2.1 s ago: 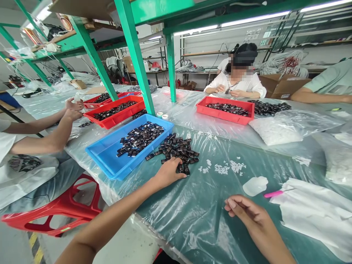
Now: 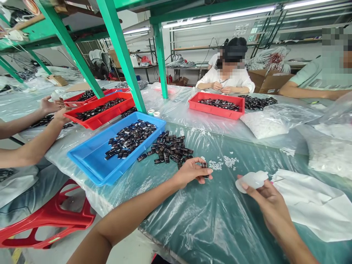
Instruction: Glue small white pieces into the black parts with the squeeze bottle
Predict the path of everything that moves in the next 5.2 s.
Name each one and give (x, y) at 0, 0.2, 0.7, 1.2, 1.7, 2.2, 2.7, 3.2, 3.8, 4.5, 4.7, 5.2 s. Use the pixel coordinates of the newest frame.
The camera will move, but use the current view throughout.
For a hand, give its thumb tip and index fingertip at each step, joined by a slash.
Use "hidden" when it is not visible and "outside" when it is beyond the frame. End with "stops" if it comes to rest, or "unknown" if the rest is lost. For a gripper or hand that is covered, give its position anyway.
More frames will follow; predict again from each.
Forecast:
small black plastic part: (205, 169) (209, 171) (214, 173) (215, 176) (215, 179) (214, 180) stops
translucent squeeze bottle: (251, 181) (250, 179) (257, 182) (253, 183) (247, 188) (246, 191) (245, 191) (243, 195) (242, 194) (243, 191) (243, 190) (246, 190)
left hand: (214, 170)/(209, 166) (211, 164)/(213, 171) (217, 177)/(217, 170) (220, 183)/(220, 176) (218, 186)/(223, 179) (216, 186)/(222, 179) (216, 186)/(221, 179) (217, 189)/(220, 180) (215, 185)/(221, 182) (218, 186)/(223, 179) stops
right hand: (243, 183)/(245, 176) (251, 180)/(244, 176) (265, 181)/(253, 178) (263, 180)/(250, 181) (251, 184)/(243, 184) (245, 190)/(244, 184) (244, 191)/(244, 185) (241, 195)/(241, 188) (238, 197)/(240, 187) (243, 191)/(240, 185) (244, 189)/(240, 184) (249, 189)/(243, 185)

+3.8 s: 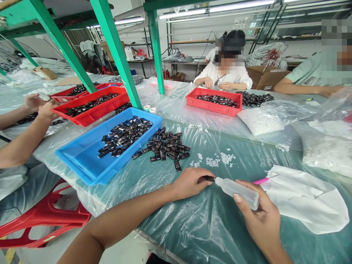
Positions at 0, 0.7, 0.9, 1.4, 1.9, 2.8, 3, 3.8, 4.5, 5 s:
left hand: (212, 182)/(218, 179) (214, 184)/(220, 176) (214, 185)/(219, 177) (216, 185)/(220, 178) (216, 186)/(220, 178) stops
right hand: (234, 194)/(237, 185) (240, 188)/(237, 182) (241, 187)/(236, 181) (245, 186)/(240, 182) (241, 190)/(239, 183) (235, 195)/(238, 185) (238, 194)/(240, 186) (235, 196)/(239, 187) (243, 189)/(242, 184) (239, 192)/(240, 185)

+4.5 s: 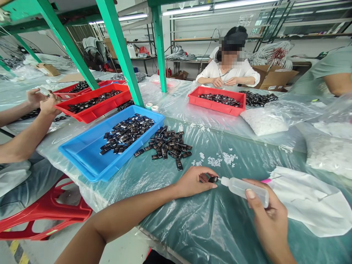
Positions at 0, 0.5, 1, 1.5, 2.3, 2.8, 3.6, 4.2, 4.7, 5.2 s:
translucent squeeze bottle: (246, 191) (244, 193) (243, 192) (242, 192) (243, 197) (243, 195) (247, 198) (244, 197) (243, 197) (252, 192)
right hand: (246, 189)/(245, 184) (242, 192)/(243, 185) (241, 192)/(241, 185) (240, 192)/(240, 185) (238, 196)/(240, 189) (238, 196)/(241, 188) (243, 197)/(245, 189) (239, 198)/(241, 188) (239, 198)/(240, 188) (256, 190)/(247, 184)

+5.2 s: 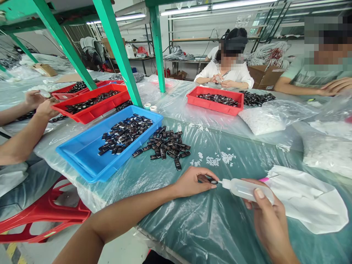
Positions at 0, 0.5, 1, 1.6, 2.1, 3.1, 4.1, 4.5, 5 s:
small black plastic part: (211, 180) (210, 179) (209, 180) (210, 181) (210, 181) (213, 183) (217, 196) stops
translucent squeeze bottle: (249, 191) (247, 193) (241, 193) (245, 194) (246, 194) (238, 176) stops
pink-handled tool: (264, 180) (264, 180) (264, 180) (264, 180) (264, 180) (264, 180) (254, 181) (255, 181) (338, 196)
left hand: (218, 188)/(221, 182) (218, 187)/(220, 182) (216, 186)/(221, 182) (218, 188)/(222, 182) (218, 188)/(223, 183) (220, 190)/(223, 186) (223, 208)/(224, 198) (224, 205)/(227, 199) (223, 207)/(229, 200)
right hand: (253, 188)/(244, 183) (248, 190)/(242, 183) (239, 194)/(239, 186) (244, 192)/(242, 186) (245, 193)/(243, 186) (250, 180)/(249, 168) (261, 182)/(252, 178) (261, 184)/(251, 177) (304, 186)/(295, 182)

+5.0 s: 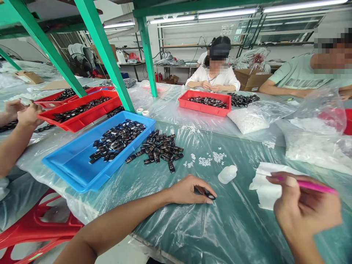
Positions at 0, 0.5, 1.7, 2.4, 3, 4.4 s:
pink-handled tool: (304, 184) (251, 202) (237, 228) (268, 192) (247, 183) (247, 183)
left hand: (214, 205)/(220, 198) (213, 204)/(219, 197) (212, 201)/(218, 196) (212, 203)/(218, 197) (213, 209)/(219, 202) (212, 197)/(218, 193)
right hand: (281, 178)/(274, 175) (241, 205)/(242, 201) (230, 219)/(226, 221) (256, 190)/(255, 180) (223, 190)/(215, 181) (219, 187)/(215, 178)

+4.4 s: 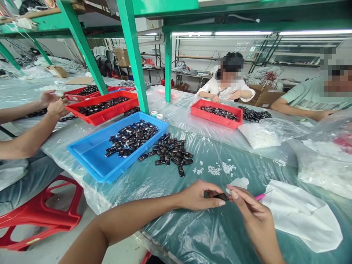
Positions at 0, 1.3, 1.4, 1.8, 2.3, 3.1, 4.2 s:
small black plastic part: (222, 197) (218, 190) (218, 194) (223, 223) (223, 228) (223, 213) (218, 195)
left hand: (225, 204)/(230, 202) (224, 196)/(225, 203) (226, 201)/(226, 206) (230, 242)/(234, 232) (227, 242)/(234, 235) (227, 223)/(235, 219) (226, 201)/(231, 202)
right hand: (232, 196)/(227, 187) (225, 203)/(223, 187) (225, 203)/(221, 190) (231, 186)/(224, 181) (203, 169)/(201, 170) (211, 181)/(206, 184) (230, 194)/(222, 194)

